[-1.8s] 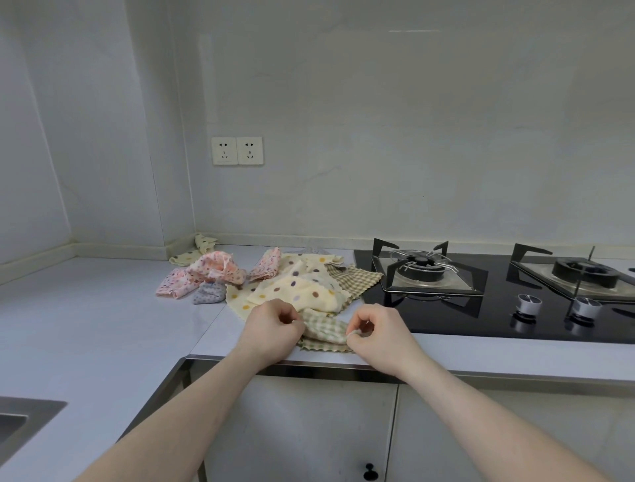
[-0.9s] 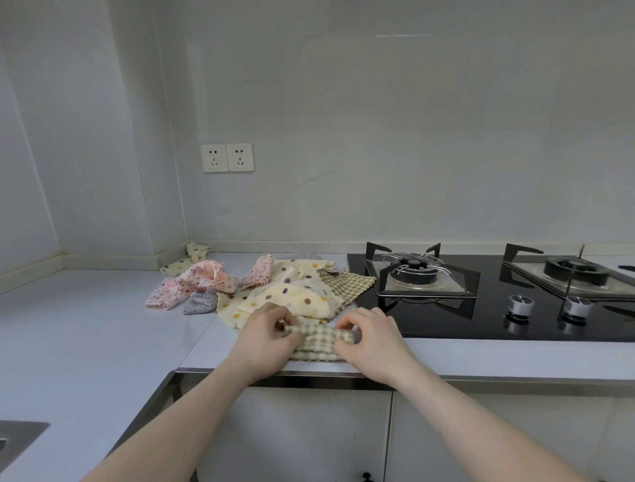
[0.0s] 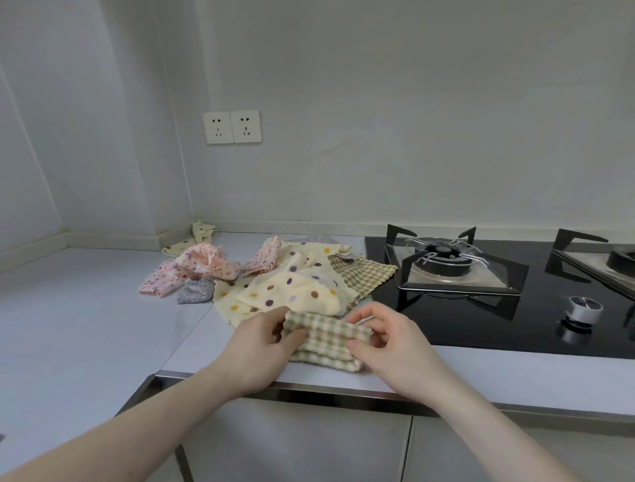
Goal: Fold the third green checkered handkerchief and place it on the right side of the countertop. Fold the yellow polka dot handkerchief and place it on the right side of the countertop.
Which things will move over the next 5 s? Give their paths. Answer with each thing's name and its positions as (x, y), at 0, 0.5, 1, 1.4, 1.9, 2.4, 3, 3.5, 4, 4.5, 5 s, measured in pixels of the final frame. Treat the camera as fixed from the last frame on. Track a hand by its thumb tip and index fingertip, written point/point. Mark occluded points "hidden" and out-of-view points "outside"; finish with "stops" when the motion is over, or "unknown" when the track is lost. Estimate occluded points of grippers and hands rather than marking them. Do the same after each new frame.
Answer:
green checkered handkerchief: (325, 340) (328, 328) (386, 224) (629, 101) outside outside outside outside outside outside hidden
left hand: (303, 328)/(286, 341) (307, 331)/(291, 341) (353, 253)/(317, 257) (545, 144)/(511, 156) outside outside outside outside outside outside outside
right hand: (351, 345)/(350, 328) (347, 351)/(343, 335) (418, 270)/(423, 278) outside outside outside outside outside outside outside outside

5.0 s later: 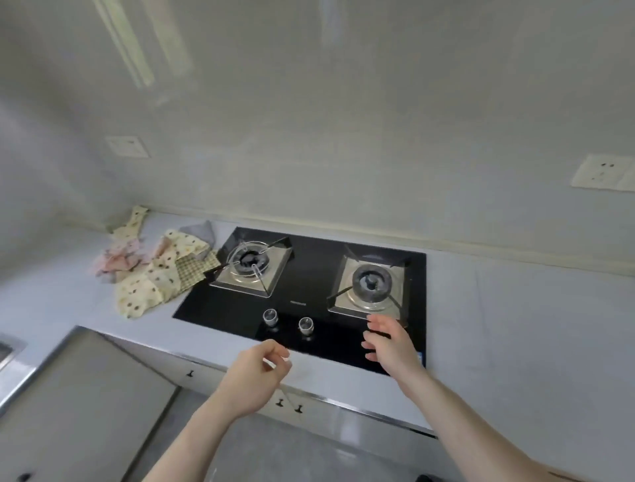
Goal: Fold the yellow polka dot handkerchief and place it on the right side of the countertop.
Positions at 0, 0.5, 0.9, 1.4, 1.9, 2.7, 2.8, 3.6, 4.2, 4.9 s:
yellow polka dot handkerchief: (142, 288) (142, 288) (142, 288) (142, 288) (142, 288) (146, 289) (144, 288) (81, 327) (95, 337) (115, 344)
left hand: (288, 359)/(288, 358) (113, 394)/(114, 391) (45, 367)/(46, 364) (75, 306)/(81, 302) (113, 292)/(123, 275) (119, 306)/(126, 288) (119, 305)/(120, 297) (43, 338)/(37, 327) (35, 319)/(29, 323) (63, 360)/(56, 356)
right hand: (368, 332)/(367, 318) (193, 348)/(191, 330) (123, 324)/(122, 310) (116, 295)/(118, 283) (129, 298)/(134, 285) (140, 308)/(136, 305) (140, 308)/(137, 304) (76, 331)/(83, 333) (93, 323)/(90, 323) (131, 356)/(125, 356)

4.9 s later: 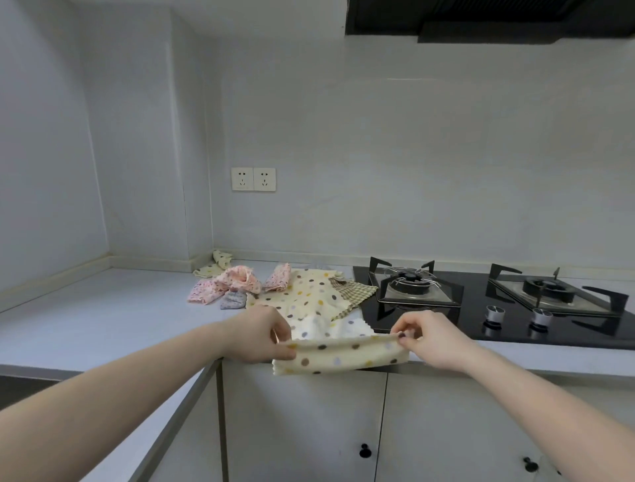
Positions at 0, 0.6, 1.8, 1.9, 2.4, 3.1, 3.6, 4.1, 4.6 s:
yellow polka dot handkerchief: (335, 346) (328, 335) (322, 340) (324, 338) (328, 336) (307, 335) (300, 340) stops
left hand: (294, 351)/(273, 351) (279, 313)/(271, 323) (277, 322)/(279, 313) (277, 322)/(279, 314) (275, 323)/(275, 312) (269, 321)/(270, 311) (265, 318)/(269, 309) (284, 323)/(280, 310) (284, 324)/(287, 315)
right hand: (400, 338)/(392, 338) (370, 308)/(369, 299) (366, 322)/(364, 324) (369, 317)/(367, 318) (365, 307)/(376, 295) (308, 299)/(308, 285) (297, 308)/(297, 298) (314, 314)/(321, 315) (317, 324)/(322, 309)

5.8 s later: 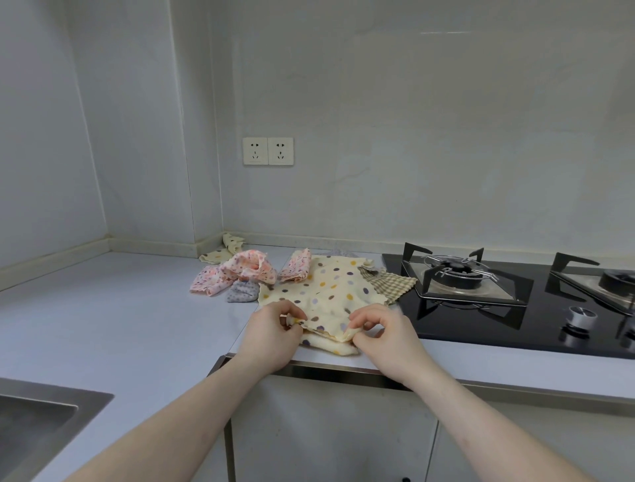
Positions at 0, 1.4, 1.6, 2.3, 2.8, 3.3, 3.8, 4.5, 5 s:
yellow polka dot handkerchief: (327, 334) (325, 329) (329, 323) (381, 220) (607, 144) outside outside outside outside
left hand: (291, 326)/(306, 321) (311, 331)/(312, 312) (312, 331)/(308, 311) (351, 228)/(342, 229) (555, 154)/(553, 143) outside outside outside outside
right hand: (355, 334)/(349, 333) (344, 332)/(349, 327) (350, 333)/(350, 327) (410, 255)/(406, 246) outside/(629, 164) outside outside outside outside

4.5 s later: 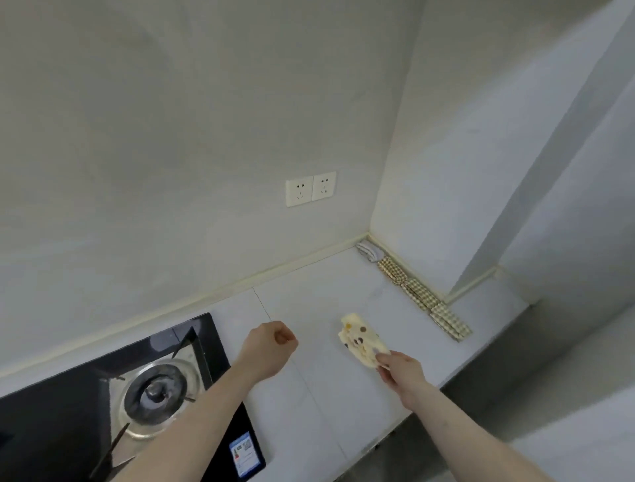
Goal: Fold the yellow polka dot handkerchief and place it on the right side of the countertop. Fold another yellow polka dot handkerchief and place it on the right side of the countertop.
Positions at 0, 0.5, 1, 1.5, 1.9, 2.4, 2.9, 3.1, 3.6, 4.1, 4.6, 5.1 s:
yellow polka dot handkerchief: (362, 341) (370, 306) (364, 277) (355, 263) (351, 255) (359, 253) (359, 253) (359, 253) hidden hidden hidden hidden
left hand: (295, 342)/(295, 344) (302, 346)/(296, 339) (285, 375)/(280, 340) (291, 386)/(281, 343) (292, 387)/(280, 341) (293, 384)/(281, 340) (260, 419)/(246, 381) outside/(160, 474) outside unknown
right hand: (374, 356)/(378, 356) (378, 323)/(379, 320) (369, 292)/(372, 292) (368, 274)/(369, 275) (356, 277)/(352, 268) (350, 280)/(350, 270) (294, 366)/(283, 348) (216, 443)/(202, 412) outside outside outside outside

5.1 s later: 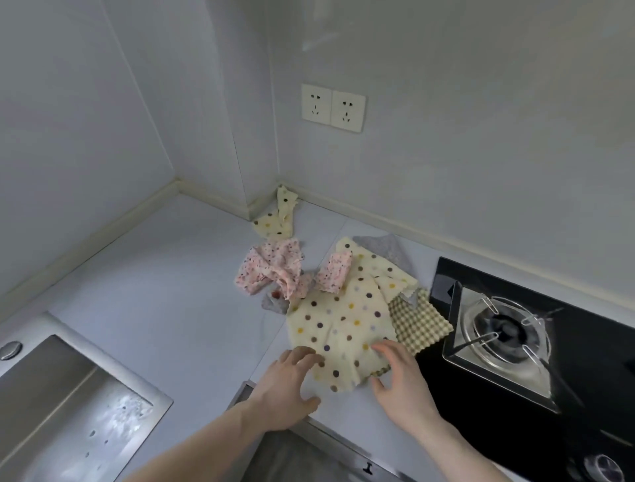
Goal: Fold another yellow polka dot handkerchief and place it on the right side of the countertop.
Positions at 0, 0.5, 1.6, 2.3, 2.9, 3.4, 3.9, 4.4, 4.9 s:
yellow polka dot handkerchief: (340, 333) (342, 326) (341, 377) (326, 402) (329, 390) (344, 382) (378, 355) (356, 413) (356, 382)
left hand: (319, 396)/(325, 357) (317, 371)/(321, 367) (344, 443)/(338, 429) (309, 426)/(271, 443) (343, 430)/(321, 425) (321, 404)/(299, 416) (316, 411)/(324, 415) (297, 462)/(277, 459) (299, 394)/(290, 396)
right hand: (372, 379)/(371, 348) (358, 379)/(355, 372) (349, 436)/(348, 435) (418, 477)/outside (407, 430)/(404, 437) (409, 424)/(416, 437) (476, 443)/(460, 446) outside (399, 409)/(396, 406)

